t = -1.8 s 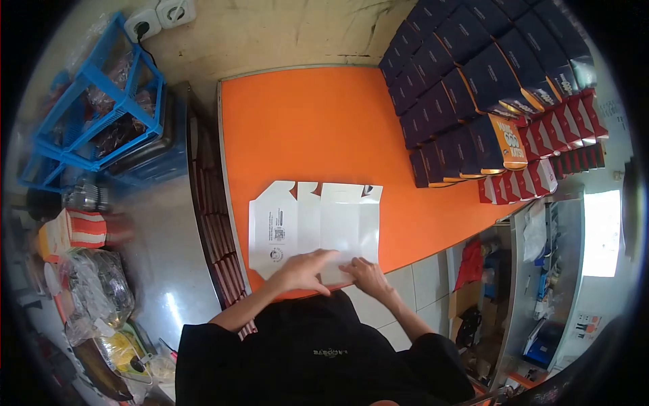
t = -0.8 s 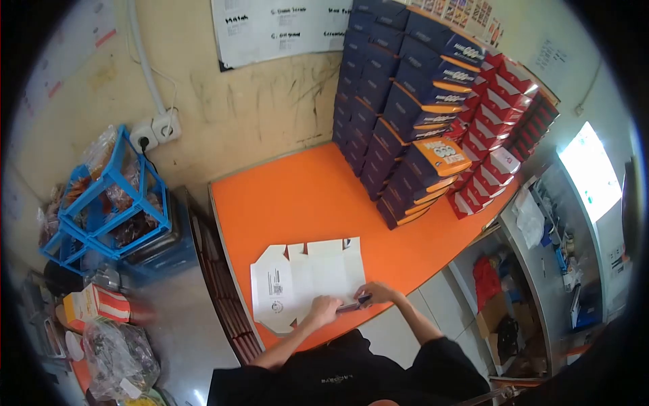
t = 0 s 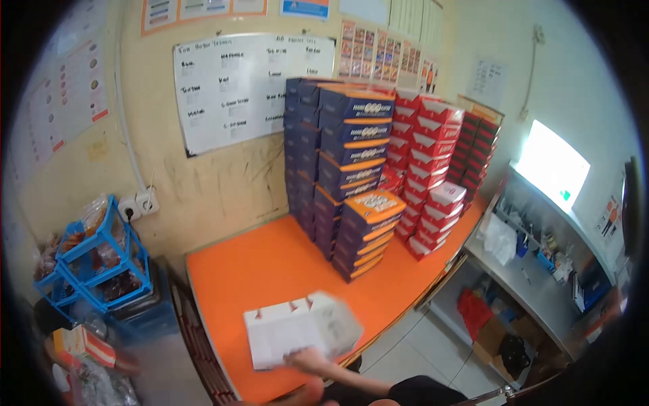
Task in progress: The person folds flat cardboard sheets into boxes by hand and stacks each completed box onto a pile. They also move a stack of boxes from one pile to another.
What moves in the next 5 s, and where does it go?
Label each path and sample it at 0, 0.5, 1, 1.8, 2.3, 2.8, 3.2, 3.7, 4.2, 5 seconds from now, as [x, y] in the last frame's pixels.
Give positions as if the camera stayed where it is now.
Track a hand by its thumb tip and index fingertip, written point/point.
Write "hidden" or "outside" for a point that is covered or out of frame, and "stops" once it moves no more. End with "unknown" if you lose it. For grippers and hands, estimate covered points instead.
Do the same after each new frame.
navy and orange cardboard box: hidden hidden [353, 324] [317, 333] [306, 332] [295, 339] [297, 360] [331, 337] [320, 370] [286, 330]
left hand: [299, 387]/[261, 339] [344, 368]/[338, 327] [340, 362]/[351, 342] [320, 354]/[324, 339] [280, 324]/[258, 307] [298, 324]/[285, 310] [321, 330]/[314, 315] [310, 379]/[318, 355] [309, 368]/[317, 366] [280, 324]/[281, 314]
right hand: [293, 363]/[288, 358] [288, 355]/[287, 354] [388, 339]/[382, 321] [345, 354]/[331, 346] [348, 328]/[352, 314] [332, 343]/[331, 331] [336, 347]/[336, 336] [368, 312]/[365, 305] [347, 343]/[342, 338] [332, 324]/[331, 320]

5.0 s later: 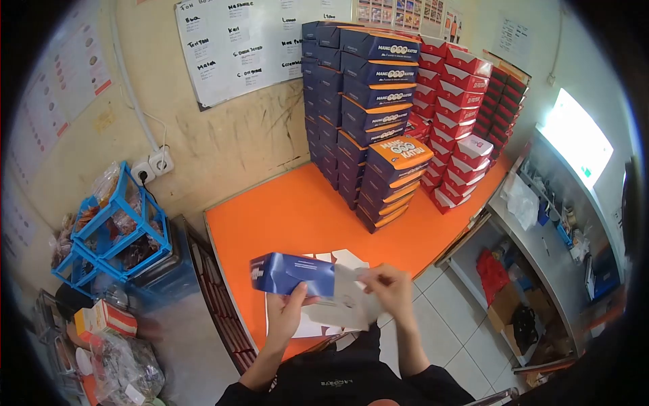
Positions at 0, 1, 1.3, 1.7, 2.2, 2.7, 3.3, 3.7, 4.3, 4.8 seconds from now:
navy and orange cardboard box: [309, 284] [340, 329] [333, 319] [341, 315] [305, 302] [330, 295] [345, 338] [337, 322] [328, 269] [412, 141]
left hand: [304, 278]/[304, 267] [308, 347]/[314, 276] [321, 339]/[322, 269] [336, 350]/[336, 291] [265, 274]/[293, 265] [301, 286]/[337, 276] [343, 324]/[333, 288] [344, 344]/[316, 295] [301, 278]/[273, 260] [293, 278]/[287, 256]
right hand: [358, 278]/[357, 274] [374, 320]/[375, 315] [394, 290]/[366, 272] [388, 315]/[373, 314] [346, 337]/[330, 336] [342, 311]/[342, 276] [342, 315]/[347, 292] [342, 360]/[346, 304] [354, 283]/[383, 243] [414, 165]/[411, 136]

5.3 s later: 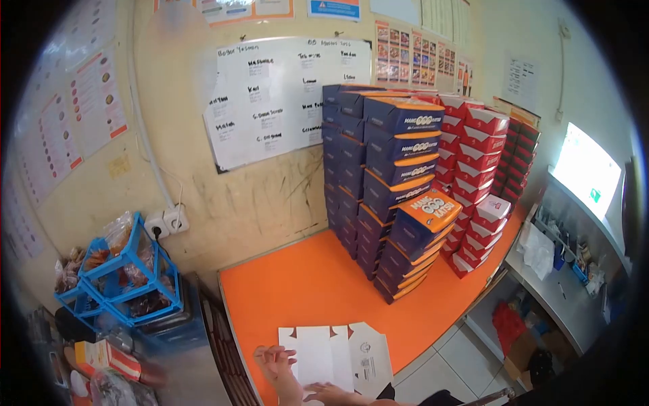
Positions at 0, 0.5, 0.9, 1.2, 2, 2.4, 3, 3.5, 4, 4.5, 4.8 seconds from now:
navy and orange cardboard box: hidden [332, 368] outside [328, 397] outside [344, 371] outside [324, 378] [329, 397] outside outside
left hand: [277, 351]/[266, 346] [326, 388]/[320, 382] outside [343, 404]/[350, 392] [342, 396]/[337, 375] outside/[324, 402] outside/[364, 405] [325, 382]/[325, 375] [337, 392]/[336, 377] outside/[341, 385] outside/[345, 385]
right hand: outside/[306, 396] [348, 378]/[342, 378] outside/[376, 396] outside [342, 380]/[346, 367] [384, 348]/[383, 347] outside/[367, 404] [375, 376]/[373, 371] outside/[375, 396] outside/[393, 399] [404, 402]/outside

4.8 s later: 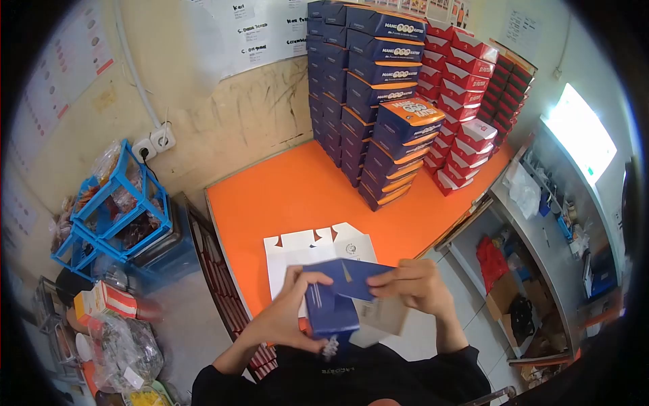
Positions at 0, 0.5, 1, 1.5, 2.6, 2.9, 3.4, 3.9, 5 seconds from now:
navy and orange cardboard box: [345, 299] [314, 290] [324, 265] [329, 257] [324, 243] [319, 244] [331, 261] [350, 314] [383, 155]
left hand: [330, 335]/[326, 265] [283, 265]/[308, 242] [297, 259]/[333, 253] [300, 250]/[339, 243] [290, 234]/[330, 224] [294, 234]/[330, 225] [308, 265]/[327, 257] [359, 313]/[337, 267] [342, 276]/[328, 222]
right hand: [389, 294]/[364, 295] [361, 330]/[337, 336] [357, 294]/[350, 277] [345, 279]/[357, 219] [332, 268]/[340, 232] [335, 280]/[334, 241] [354, 254]/[360, 228] [349, 304]/[350, 269] [407, 185]/[405, 148]

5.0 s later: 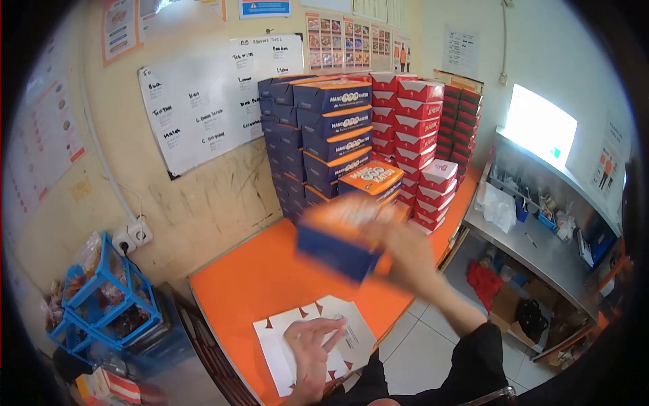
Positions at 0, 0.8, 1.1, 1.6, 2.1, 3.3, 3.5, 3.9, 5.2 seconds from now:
navy and orange cardboard box: [347, 238] [374, 167] stops
navy and orange cardboard box: hidden hidden [291, 344] [332, 375] [294, 326] [317, 339] [315, 370] [297, 375] [272, 358]
left hand: [325, 364]/[305, 318] [245, 324]/[237, 319] [300, 351]/[290, 334] [325, 379]/[335, 371] [274, 332]/[269, 314] [305, 384]/[306, 371] [315, 373]/[310, 369] [319, 368]/[324, 360] [299, 349]/[293, 340]
right hand: [373, 263]/[363, 235] [304, 373]/[296, 373] [304, 358]/[300, 356] [354, 359]/[350, 350] [338, 366]/[325, 355] [352, 300]/[347, 302] [335, 329]/[328, 326] [326, 359]/[325, 354] [311, 347]/[314, 344]

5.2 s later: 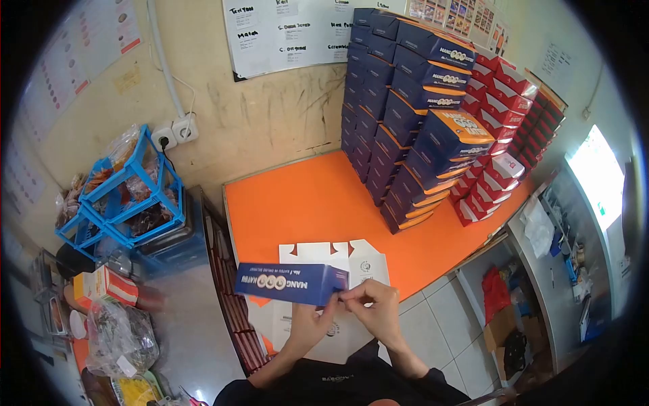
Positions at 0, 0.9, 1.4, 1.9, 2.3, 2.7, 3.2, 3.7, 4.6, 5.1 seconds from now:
navy and orange cardboard box: [299, 296] [339, 300] [375, 341] [342, 284] [357, 298] [357, 338] [361, 290] [523, 132] [464, 114] [464, 114]
left hand: [331, 294]/[327, 283] [334, 340]/[334, 271] [363, 354]/[342, 268] [317, 279]/[353, 275] [336, 310]/[346, 292] [356, 330]/[350, 291] [366, 329]/[340, 286] [417, 233]/[366, 187] [459, 151]/[426, 117] [399, 381]/[420, 294]
right hand: [346, 297]/[350, 294] [372, 320]/[360, 285] [383, 359]/[359, 332] [360, 310]/[370, 293] [368, 290]/[380, 270] [358, 328]/[366, 296] [357, 343]/[372, 295] [538, 145]/[535, 127] [502, 159]/[497, 153] [323, 324]/[317, 315]

